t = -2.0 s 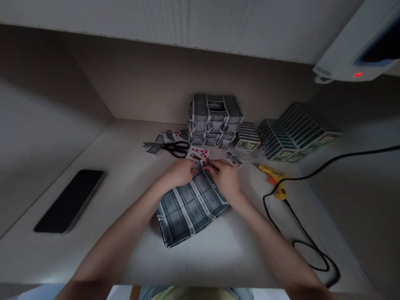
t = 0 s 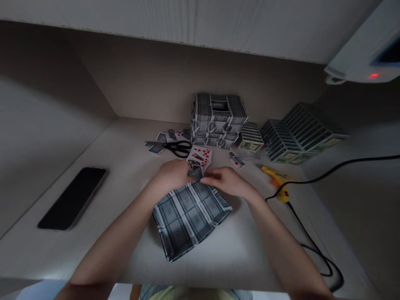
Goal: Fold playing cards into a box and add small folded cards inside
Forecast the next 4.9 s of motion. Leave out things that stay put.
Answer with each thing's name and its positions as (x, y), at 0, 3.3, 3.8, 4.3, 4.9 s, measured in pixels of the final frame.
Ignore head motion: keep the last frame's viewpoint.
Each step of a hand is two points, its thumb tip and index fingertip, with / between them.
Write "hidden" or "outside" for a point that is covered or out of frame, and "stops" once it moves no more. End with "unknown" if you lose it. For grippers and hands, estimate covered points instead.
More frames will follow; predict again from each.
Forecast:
open box of folded playing cards: (190, 217) (203, 210) (202, 210) (204, 212) (205, 217)
right hand: (204, 182)/(205, 183) (212, 174)/(207, 168) (212, 174)/(206, 167) (211, 176)/(205, 168) (210, 178)/(203, 171)

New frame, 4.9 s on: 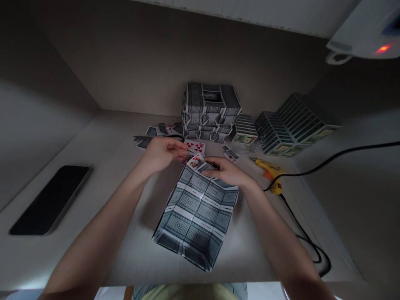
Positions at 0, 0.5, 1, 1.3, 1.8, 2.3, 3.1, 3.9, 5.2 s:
open box of folded playing cards: (197, 214) (196, 215) (199, 214) (200, 214) (203, 218) (205, 223) (211, 214) (216, 216) (213, 221)
left hand: (191, 153)/(188, 150) (197, 163)/(197, 164) (191, 160)/(195, 161) (189, 160)/(192, 162) (188, 169)/(194, 169) (193, 174)/(199, 171) (191, 168)/(195, 170) (203, 168)/(205, 164) (193, 175)/(201, 170)
right hand: (202, 174)/(195, 166) (203, 173)/(197, 163) (207, 170)/(205, 171) (206, 170)/(205, 172) (206, 173)/(205, 176) (207, 175)/(207, 179) (210, 165)/(205, 167) (213, 174)/(214, 176) (214, 172)/(213, 174)

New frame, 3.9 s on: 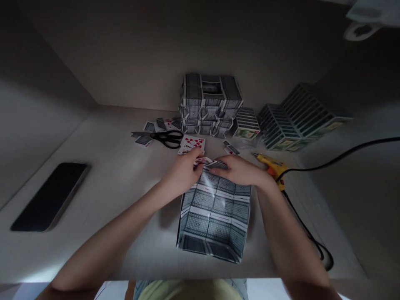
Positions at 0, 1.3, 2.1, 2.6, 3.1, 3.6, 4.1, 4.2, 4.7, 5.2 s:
open box of folded playing cards: (214, 213) (211, 218) (206, 224) (205, 226) (208, 202) (204, 205) (206, 210) (205, 210) (205, 207) (207, 210)
left hand: (201, 164)/(204, 160) (191, 172)/(199, 167) (188, 173)/(195, 172) (189, 175)/(194, 176) (197, 166)/(205, 156) (196, 165)/(200, 152) (194, 167)/(200, 162) (196, 168)/(201, 163) (198, 162)/(201, 161) (194, 172)/(202, 158)
right hand: (212, 171)/(213, 173) (213, 169)/(213, 171) (209, 171)/(207, 175) (203, 174)/(204, 177) (217, 157)/(212, 155) (217, 159)/(212, 156) (218, 162)/(211, 160) (216, 164)/(209, 161) (219, 160)/(213, 157) (218, 163)/(210, 157)

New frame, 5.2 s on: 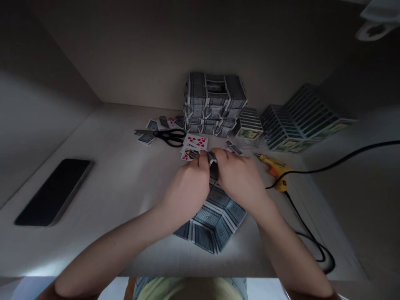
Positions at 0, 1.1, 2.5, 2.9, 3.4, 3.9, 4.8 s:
open box of folded playing cards: (211, 208) (193, 211) (201, 166) (199, 177) (201, 190) (201, 177) (195, 150)
left hand: (198, 170)/(205, 156) (191, 170)/(193, 171) (188, 140)/(189, 151) (190, 135)/(198, 144) (198, 145)/(200, 151) (198, 134)/(199, 138) (176, 118)/(183, 121)
right hand: (222, 162)/(213, 156) (203, 162)/(204, 173) unknown

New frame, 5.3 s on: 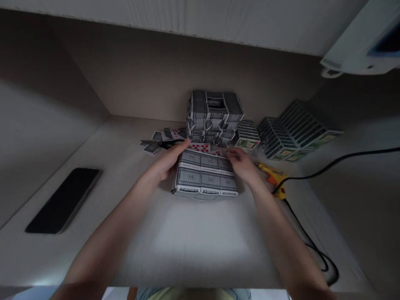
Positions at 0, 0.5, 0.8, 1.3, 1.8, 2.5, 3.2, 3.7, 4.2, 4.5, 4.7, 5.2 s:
open box of folded playing cards: (206, 173) (203, 167) (205, 169) (206, 166) (204, 169) (204, 168) (203, 169) (200, 172) (199, 188) (200, 190) (199, 187) (200, 183)
left hand: (190, 144)/(194, 150) (187, 141)/(190, 144) (189, 143)/(191, 148) (199, 162)/(199, 155) (201, 169)/(209, 161) (209, 173)/(208, 148) (208, 174)/(208, 150) (180, 166)/(177, 147) (179, 205)/(183, 162) (171, 227)/(187, 174) (177, 214)/(190, 183) (184, 204)/(190, 185)
right hand: (225, 152)/(224, 152) (238, 145)/(225, 140) (229, 150)/(229, 153) (218, 172)/(224, 161) (214, 171)/(215, 169) (210, 177)/(211, 155) (207, 176)/(214, 147) (225, 173)/(231, 153) unknown

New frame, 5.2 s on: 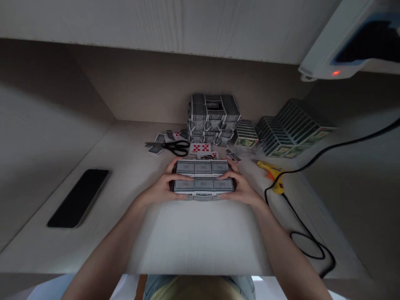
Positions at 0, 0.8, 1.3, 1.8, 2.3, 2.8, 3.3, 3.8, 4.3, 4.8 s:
left hand: (187, 199)/(192, 182) (189, 199)/(184, 157) (175, 165)/(177, 153) (177, 169)/(178, 151) (184, 205)/(189, 164) (189, 202)/(190, 163) (188, 201)/(193, 173) (190, 202)/(195, 178) (186, 202)/(193, 167) (187, 200)/(193, 167)
right hand: (220, 198)/(220, 182) (224, 194)/(230, 157) (238, 169)/(227, 155) unknown

